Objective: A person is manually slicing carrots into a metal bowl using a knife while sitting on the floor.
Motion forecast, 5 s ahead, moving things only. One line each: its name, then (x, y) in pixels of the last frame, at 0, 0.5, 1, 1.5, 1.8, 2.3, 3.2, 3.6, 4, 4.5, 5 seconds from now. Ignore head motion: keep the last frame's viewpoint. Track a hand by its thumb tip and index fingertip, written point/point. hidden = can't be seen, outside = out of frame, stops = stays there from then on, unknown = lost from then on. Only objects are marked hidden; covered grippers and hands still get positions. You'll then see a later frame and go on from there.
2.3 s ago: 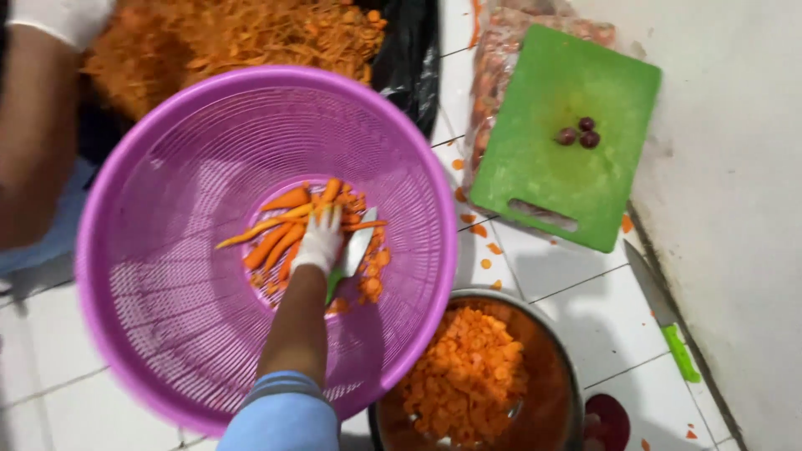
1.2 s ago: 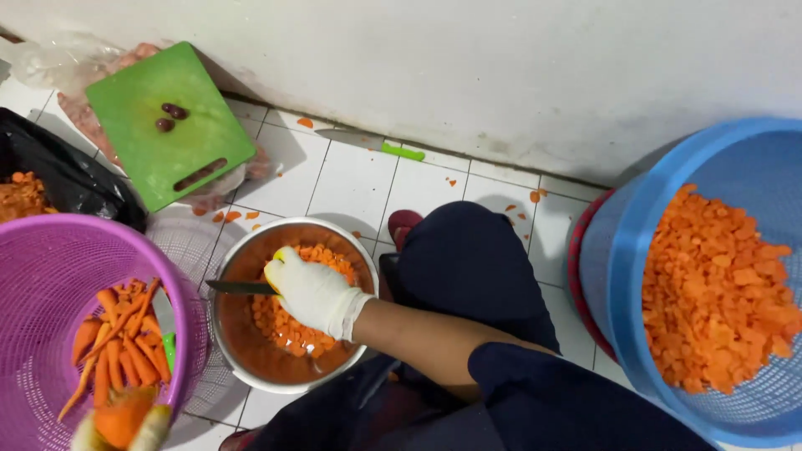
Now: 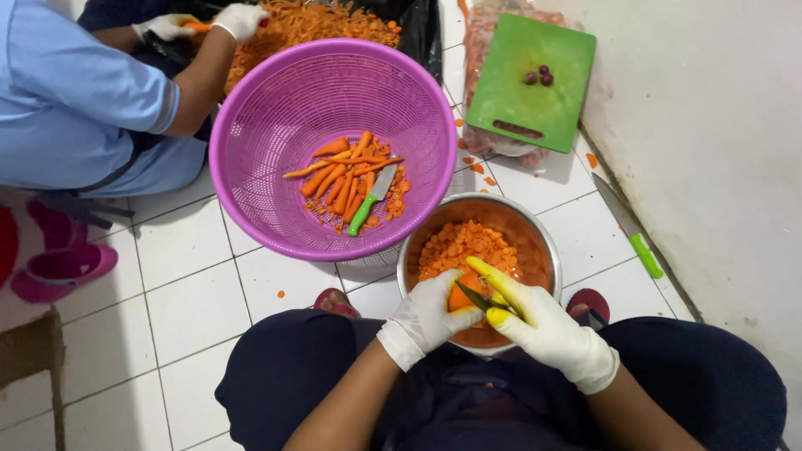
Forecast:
large peeled carrot: (465, 293) (431, 284) (380, 249) (342, 222) (383, 231) (472, 280) (471, 276) (459, 277) (452, 271) (467, 263) (467, 263)
dark-bladed knife: (486, 304) (435, 290) (346, 220) (401, 151) (463, 216) (497, 286) (485, 273) (470, 262) (461, 253) (484, 245) (465, 246)
left hand: (483, 319)/(469, 287) (438, 306)/(422, 292) (394, 264)/(374, 251) (372, 229)/(349, 209) (407, 241)/(388, 215) (487, 311)/(470, 263) (501, 291)/(478, 281) (481, 281)/(462, 278) (471, 275)/(454, 277) (491, 288)/(455, 273) (489, 283)/(463, 276)
right hand: (487, 314)/(470, 262) (439, 307)/(427, 267) (353, 228)/(352, 220) (333, 129)/(351, 111) (471, 180)/(453, 194) (518, 320)/(512, 294) (488, 321)/(487, 321) (479, 316)/(470, 307) (472, 307)/(465, 312) (485, 294)/(479, 313) (478, 307)/(471, 320)

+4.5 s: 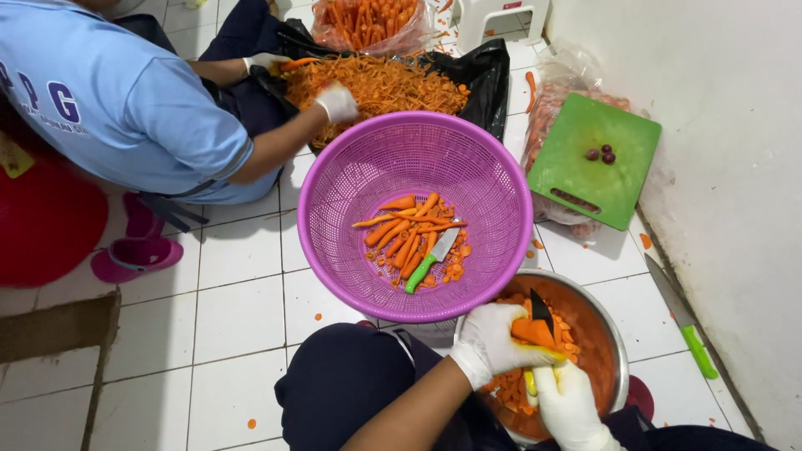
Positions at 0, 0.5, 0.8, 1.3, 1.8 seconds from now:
large peeled carrot: (534, 331) (532, 330) (531, 330) (528, 301) (521, 339)
dark-bladed knife: (543, 313) (522, 310) (517, 311) (596, 320) (665, 334)
left hand: (558, 361)/(519, 338) (556, 355)/(525, 342) (550, 349)/(529, 334) (542, 314)/(536, 315) (510, 352)/(490, 331)
right hand: (540, 363)/(531, 382) (530, 375)/(520, 387) (528, 371)/(518, 379) (580, 347)/(569, 350) (651, 332)/(648, 326)

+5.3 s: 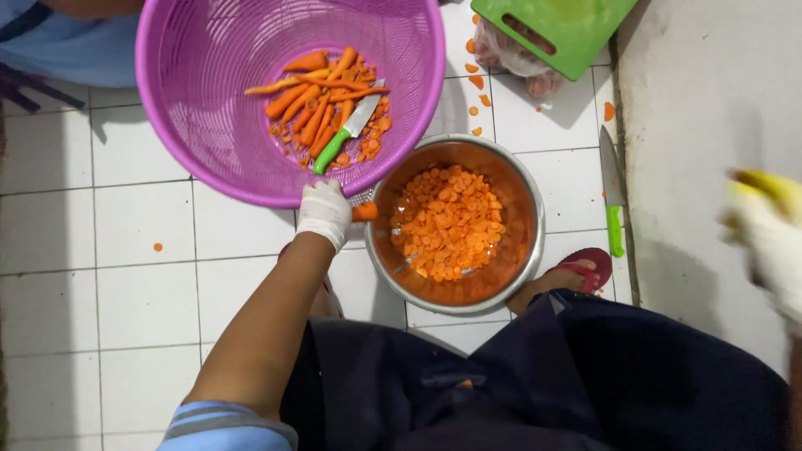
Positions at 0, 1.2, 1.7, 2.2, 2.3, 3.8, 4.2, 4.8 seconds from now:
large peeled carrot: (361, 212) (468, 308) (481, 337) (484, 329) (488, 321) hidden (463, 296) outside
dark-bladed knife: hidden (671, 165) (667, 154) (649, 142) (630, 151) outside (544, 191) outside
purple plastic colander: (291, 69) (267, 125) stops
metal bowl of carrot slices: (454, 224) (491, 208) (477, 214) (470, 209) (469, 213) (464, 251) stops
left hand: (332, 206)/(329, 197) (442, 297)/(433, 295) (453, 328)/(449, 310) (463, 329)/(461, 304) (468, 328)/(461, 309) (355, 292)/(355, 287) (470, 322)/(454, 305) outside
right hand: (744, 207)/(739, 173) (679, 187)/(692, 180) (676, 173)/(685, 170) (662, 167)/(665, 155) (644, 171)/(646, 164) outside (542, 212)/(522, 208) outside

